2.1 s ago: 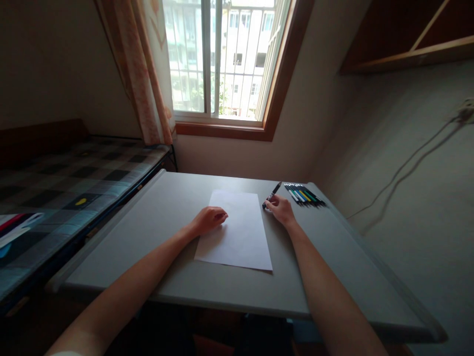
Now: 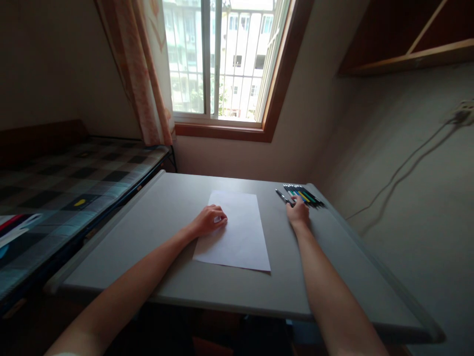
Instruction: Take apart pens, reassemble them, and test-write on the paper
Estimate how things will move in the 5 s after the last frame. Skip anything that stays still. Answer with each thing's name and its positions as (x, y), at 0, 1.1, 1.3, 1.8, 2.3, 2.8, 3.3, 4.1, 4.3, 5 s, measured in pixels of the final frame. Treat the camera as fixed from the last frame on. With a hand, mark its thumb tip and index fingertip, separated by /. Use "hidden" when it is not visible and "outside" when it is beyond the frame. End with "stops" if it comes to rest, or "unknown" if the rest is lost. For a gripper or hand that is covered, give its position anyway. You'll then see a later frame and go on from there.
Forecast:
white sheet of paper: (233, 228) (233, 228) (233, 228) (233, 228) (233, 228) (233, 228) (213, 210) (174, 198) stops
right hand: (290, 204)/(291, 198) (297, 204)/(295, 201) (298, 205)/(296, 202) (291, 206)/(290, 202) (290, 206)/(290, 202) (270, 202)/(266, 202) (260, 206)/(257, 206) stops

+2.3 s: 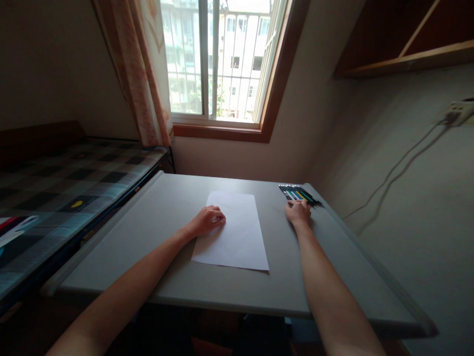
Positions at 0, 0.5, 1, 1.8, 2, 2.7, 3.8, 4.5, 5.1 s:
white sheet of paper: (232, 228) (232, 228) (211, 211) (173, 199) stops
left hand: (224, 220)/(225, 223) (227, 224)/(231, 219) (217, 217)/(212, 213) (195, 201)/(189, 193) (206, 207)/(200, 196) (211, 206)/(206, 197) unknown
right hand: (288, 205)/(287, 202) (267, 202)/(264, 202) (258, 206)/(255, 206) stops

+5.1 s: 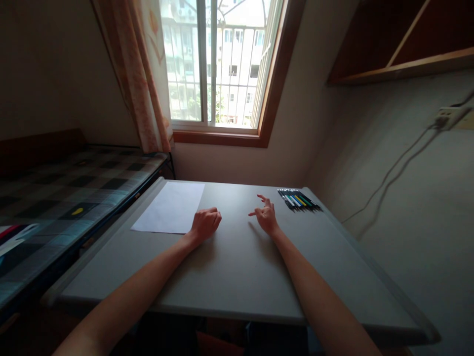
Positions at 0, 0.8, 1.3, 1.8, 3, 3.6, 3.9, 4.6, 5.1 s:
bunch of assorted pens: (299, 201) (299, 201) (299, 201) (293, 195) (293, 197) (227, 196) (206, 200) (200, 205) (160, 194)
left hand: (221, 213)/(216, 225) (224, 220)/(217, 230) (226, 225)/(219, 232) (226, 225)/(220, 233) (226, 224)/(219, 232) (225, 210)/(216, 193) (217, 203)/(216, 198) (210, 201)/(209, 200) (168, 198)/(165, 192)
right hand: (256, 208)/(249, 215) (259, 208)/(259, 216) (276, 199)/(284, 193) (285, 196)/(302, 192) (292, 204)/(297, 195) (225, 204)/(224, 196) (203, 212)/(207, 195) (211, 225)/(220, 196) (223, 219)/(222, 198)

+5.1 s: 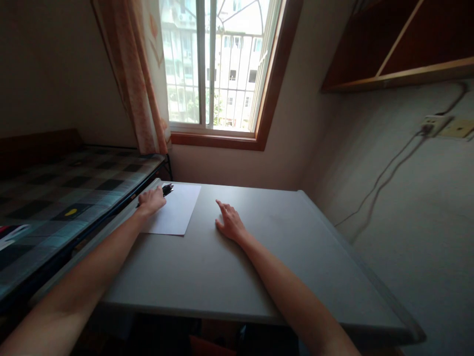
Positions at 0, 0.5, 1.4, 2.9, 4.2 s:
bunch of assorted pens: (156, 196) (149, 197) (145, 204) stops
left hand: (164, 200)/(161, 194) (160, 197)/(150, 191) (180, 210)/(178, 198) (214, 213)/(208, 220) unknown
right hand: (218, 221)/(217, 201) (217, 221)/(217, 204) (216, 219)/(216, 210) (260, 209)/(258, 215) (241, 218)/(247, 207)

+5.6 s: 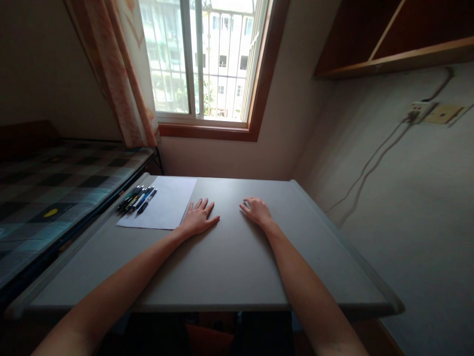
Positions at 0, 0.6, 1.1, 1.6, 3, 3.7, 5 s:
clear pen with black grip: hidden hidden hidden hidden (151, 190) (223, 207) (222, 199)
left hand: (219, 218)/(214, 204) (211, 208)/(211, 205) (155, 193)/(154, 189) (155, 197)/(155, 194) (158, 192)/(162, 187) (218, 213)/(219, 205) (207, 200)/(206, 200)
right hand: (240, 205)/(243, 202) (236, 210)/(241, 217) (236, 210)/(241, 217) (236, 210)/(241, 217) (236, 211)/(240, 217) (231, 205)/(233, 195) (237, 198)/(237, 197)

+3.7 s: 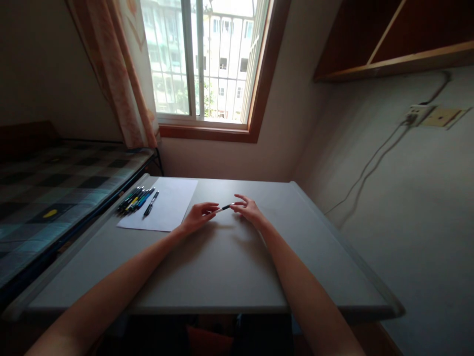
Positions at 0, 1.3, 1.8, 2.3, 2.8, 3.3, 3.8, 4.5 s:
left hand: (218, 215)/(219, 206) (207, 201)/(206, 201) (208, 203)/(207, 200) (207, 203)/(206, 200) (207, 202)/(205, 199) (205, 199)/(204, 201) stops
right hand: (231, 206)/(233, 196) (237, 200)/(237, 198) (239, 201)/(239, 199) (239, 202)/(239, 200) (238, 203)/(238, 200) (238, 198)/(238, 204) (238, 197)/(241, 212) (237, 198)/(240, 210)

